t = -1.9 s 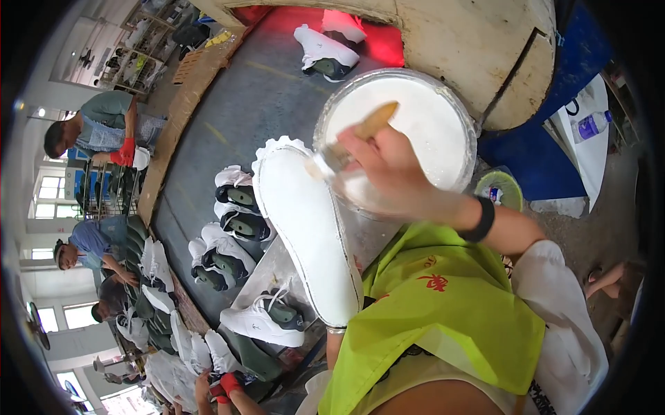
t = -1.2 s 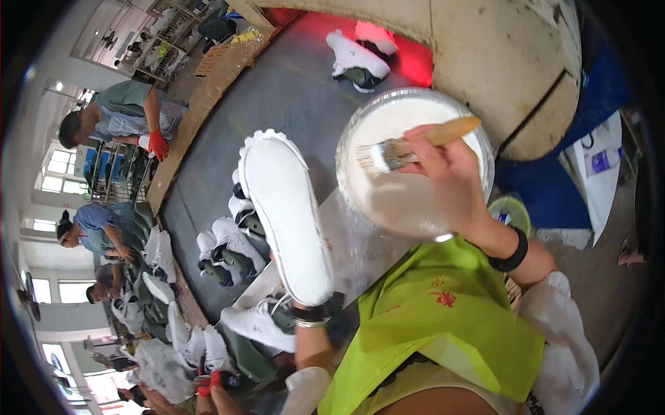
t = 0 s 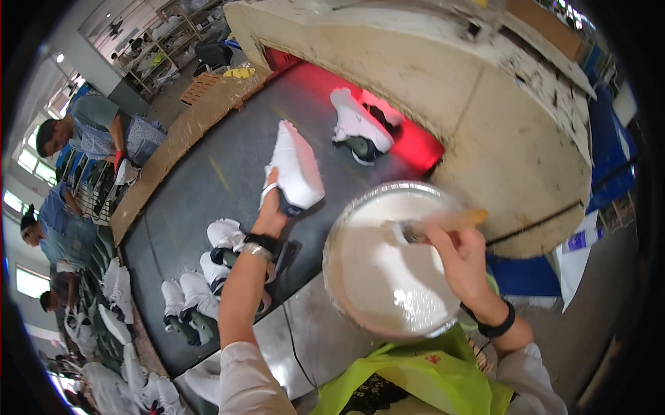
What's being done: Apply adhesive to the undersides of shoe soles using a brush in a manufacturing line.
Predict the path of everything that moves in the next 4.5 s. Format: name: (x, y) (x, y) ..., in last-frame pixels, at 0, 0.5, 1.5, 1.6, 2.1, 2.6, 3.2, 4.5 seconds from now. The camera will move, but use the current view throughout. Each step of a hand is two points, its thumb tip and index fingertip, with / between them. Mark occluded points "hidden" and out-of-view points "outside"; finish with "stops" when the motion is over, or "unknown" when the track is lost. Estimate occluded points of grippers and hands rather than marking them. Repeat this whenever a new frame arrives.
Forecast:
wooden-handled glue brush: (434, 225) (444, 210) (428, 192) (434, 194) (407, 249) (386, 237) (343, 239) (344, 229)
white sneaker on green last: (295, 168) (333, 141) stops
white sneaker on green last: (226, 241) (226, 241) (212, 236) (217, 219) (249, 265) (307, 331) (327, 325) (323, 332)
left hand: (274, 165)/(292, 160) (266, 212)/(230, 212) (242, 219)/(221, 235) (247, 208)/(229, 220) (227, 262)/(245, 254) (299, 345)/(318, 336) (298, 320)/(332, 314) (289, 332)/(315, 321)
right hand: (428, 230)/(425, 222) (442, 209)/(433, 205) (437, 184)/(426, 175) (443, 192)/(433, 179) (406, 245)/(403, 241) (384, 233)/(385, 233) (339, 235)/(336, 233) (340, 224)/(341, 229)

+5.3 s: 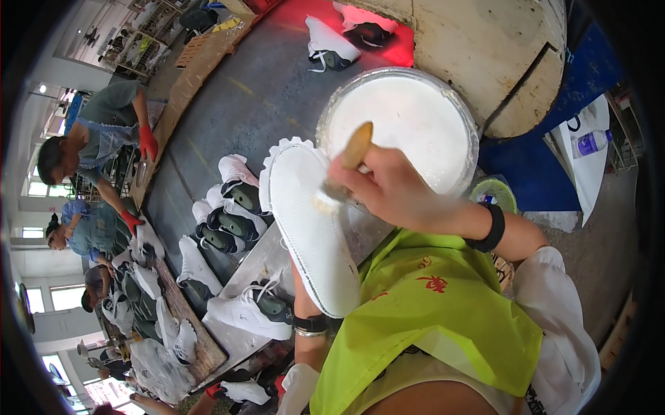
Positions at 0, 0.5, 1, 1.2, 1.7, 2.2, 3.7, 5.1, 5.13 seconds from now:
wooden-handled glue brush: (345, 168) (362, 138) (420, 73) (409, 59) (387, 82) (255, 211) (229, 213) (251, 230) (253, 232)
white sneaker on green last: (310, 226) (290, 152) (315, 62) (318, 50) stops
white sneaker on green last: (253, 311) (253, 311) (253, 311) (253, 311) (257, 298) (236, 288) (258, 268) (253, 276) (253, 276)
left hand: (308, 253)/(321, 240) (262, 162)/(292, 152) (307, 69)/(309, 83) (278, 104)/(262, 104) (252, 293)/(257, 294) (273, 287)/(233, 305) (290, 269)/(248, 281) (285, 272)/(242, 286) (285, 272)/(242, 287)
right hand: (341, 171)/(339, 167) (358, 149)/(355, 141) (418, 74)/(413, 73) (410, 55)/(403, 58) (400, 74)/(386, 73) (249, 206)/(250, 205) (229, 222)/(233, 215) (245, 231)/(247, 224) (246, 233)/(248, 227)

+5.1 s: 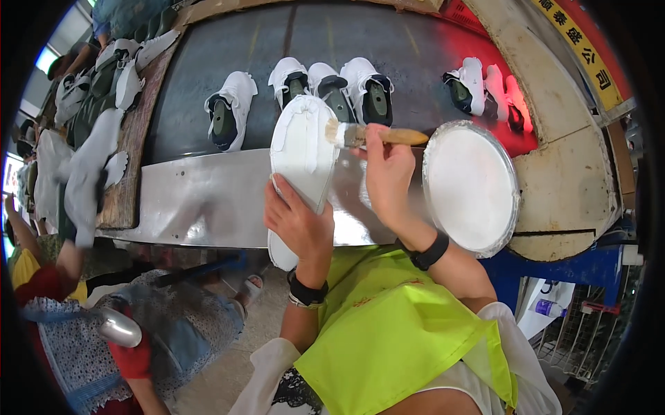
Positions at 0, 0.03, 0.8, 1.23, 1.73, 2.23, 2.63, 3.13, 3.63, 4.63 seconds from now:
wooden-handled glue brush: (372, 135) (371, 138) (547, 173) (549, 195) (551, 193) (559, 191) (555, 170) (562, 184) (554, 195) (491, 168)
white sneaker on green last: (301, 174) (301, 174) (443, 42) (438, 49) (456, 54) stops
white sneaker on green last: (369, 93) (369, 93) (369, 93) (369, 93) (369, 93) (369, 93) (369, 93) (384, 93) (348, 88) (394, 207)
white sneaker on green last: (330, 91) (330, 91) (330, 91) (330, 91) (330, 91) (339, 84) (268, 82) (282, 77) stops
white sneaker on green last: (289, 82) (289, 82) (289, 82) (289, 82) (289, 82) (289, 82) (241, 78) (250, 83) stops
white sneaker on green last: (230, 110) (230, 110) (230, 110) (230, 110) (230, 110) (230, 110) (207, 97) (226, 109) stops
white sneaker on green last: hidden hidden hidden (216, 89) (216, 89) (216, 89) (187, 93) (190, 113) stops
left hand: (321, 199)/(276, 173) (320, 199)/(275, 174) (364, 71)/(343, 41) (444, 57)/(428, 37) (407, 77)/(371, 55) (364, 120)/(352, 106) (272, 110)/(271, 106) (386, 92)/(364, 81) (355, 94)/(334, 65) (405, 223)/(389, 208)
right hand: (372, 129)/(367, 126) (370, 132)/(366, 129) (548, 174)/(545, 164) (554, 195)/(550, 190) (558, 193)/(551, 187) (568, 192)/(559, 183) (568, 174)/(561, 166) (568, 186)/(562, 177) (560, 194)/(556, 187) (494, 161)/(490, 162)

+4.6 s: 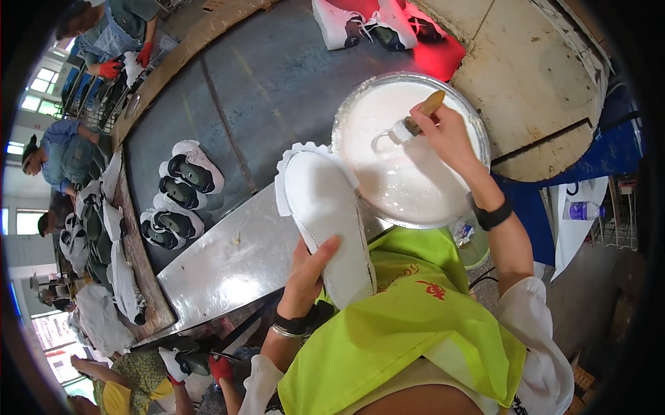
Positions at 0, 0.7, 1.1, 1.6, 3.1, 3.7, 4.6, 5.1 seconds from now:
wooden-handled glue brush: (414, 121) (372, 144) (332, 177) (317, 201) (359, 178) (375, 112) (358, 124) (369, 131)
white sneaker on green last: (325, 223) (330, 228) (325, 232) (337, 238) (305, 243) (315, 201) (297, 216) (278, 108)
left hand: (332, 239)/(329, 220) (348, 245)/(329, 223) (343, 248)/(323, 228) (354, 250)/(327, 227) (318, 254)/(311, 233) (316, 217)/(307, 200) (304, 231)/(293, 206) (286, 108)/(284, 108)
right hand: (411, 113)/(410, 114) (360, 143)/(366, 149) (322, 191)/(324, 183) (304, 202)/(318, 199) (353, 173)/(363, 175) (369, 117)/(369, 117) (346, 128)/(347, 132) (368, 138)/(370, 133)

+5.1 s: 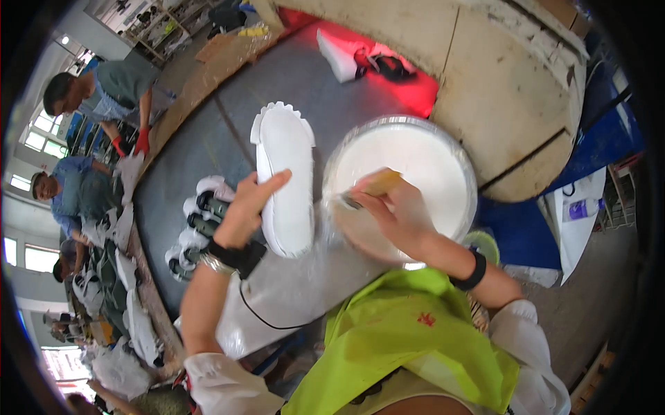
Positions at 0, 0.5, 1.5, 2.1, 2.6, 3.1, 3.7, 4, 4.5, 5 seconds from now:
wooden-handled glue brush: (364, 192) (448, 159) (441, 145) (459, 166) (424, 207) (389, 183) (323, 212) (322, 198) (309, 202) (282, 218)
white sneaker on green last: (285, 178) (295, 98) (313, 95) stops
white sneaker on green last: (216, 197) (216, 197) (232, 177) (234, 215) (256, 283) (259, 258) (297, 256) (295, 260) (287, 265) (293, 275)
left hand: (291, 173)/(289, 171) (320, 105)/(292, 95) (267, 172)/(238, 153) (238, 206)/(234, 203) (267, 289)/(233, 266) (277, 295)/(237, 279) (314, 290)/(274, 271) (312, 293)/(270, 277) (310, 293)/(267, 282) (314, 296)/(274, 281)
right hand: (364, 199)/(365, 194) (451, 162)/(447, 159) (444, 143)/(439, 141) (455, 166)/(445, 163) (431, 203)/(417, 194) (384, 185)/(391, 183) (319, 212)/(320, 210) (320, 205)/(324, 203) (306, 208)/(309, 205) (275, 216)/(289, 214)

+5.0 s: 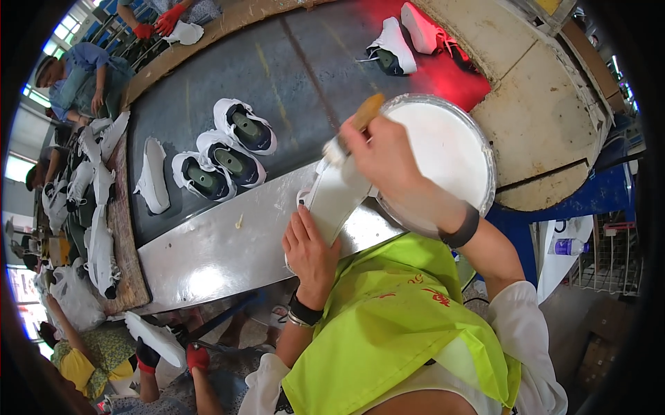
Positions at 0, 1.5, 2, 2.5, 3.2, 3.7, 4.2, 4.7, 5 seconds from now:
wooden-handled glue brush: (351, 131) (363, 169) (463, 141) (482, 134) (462, 131) (458, 126) (471, 135) (438, 131) (424, 141)
white sneaker on green last: (335, 197) (310, 187) (331, 35) (349, 32) stops
white sneaker on green last: (245, 127) (245, 127) (245, 127) (245, 127) (233, 108) (242, 98) (272, 101) (277, 104) (304, 172)
left hand: (330, 235)/(300, 205) (315, 230)/(275, 204) (320, 69)/(300, 42) (363, 69)/(336, 48) (246, 109)/(213, 123) (231, 92)/(239, 108) (281, 128)/(244, 104) (282, 123)/(259, 101) (301, 214)/(298, 195)
right hand: (348, 124)/(357, 131) (361, 166)/(366, 165) (450, 141)/(451, 136) (478, 135)/(475, 131) (454, 133)/(450, 126) (452, 125)/(448, 120) (465, 137)/(461, 129) (443, 128)/(441, 125) (420, 144)/(427, 145)

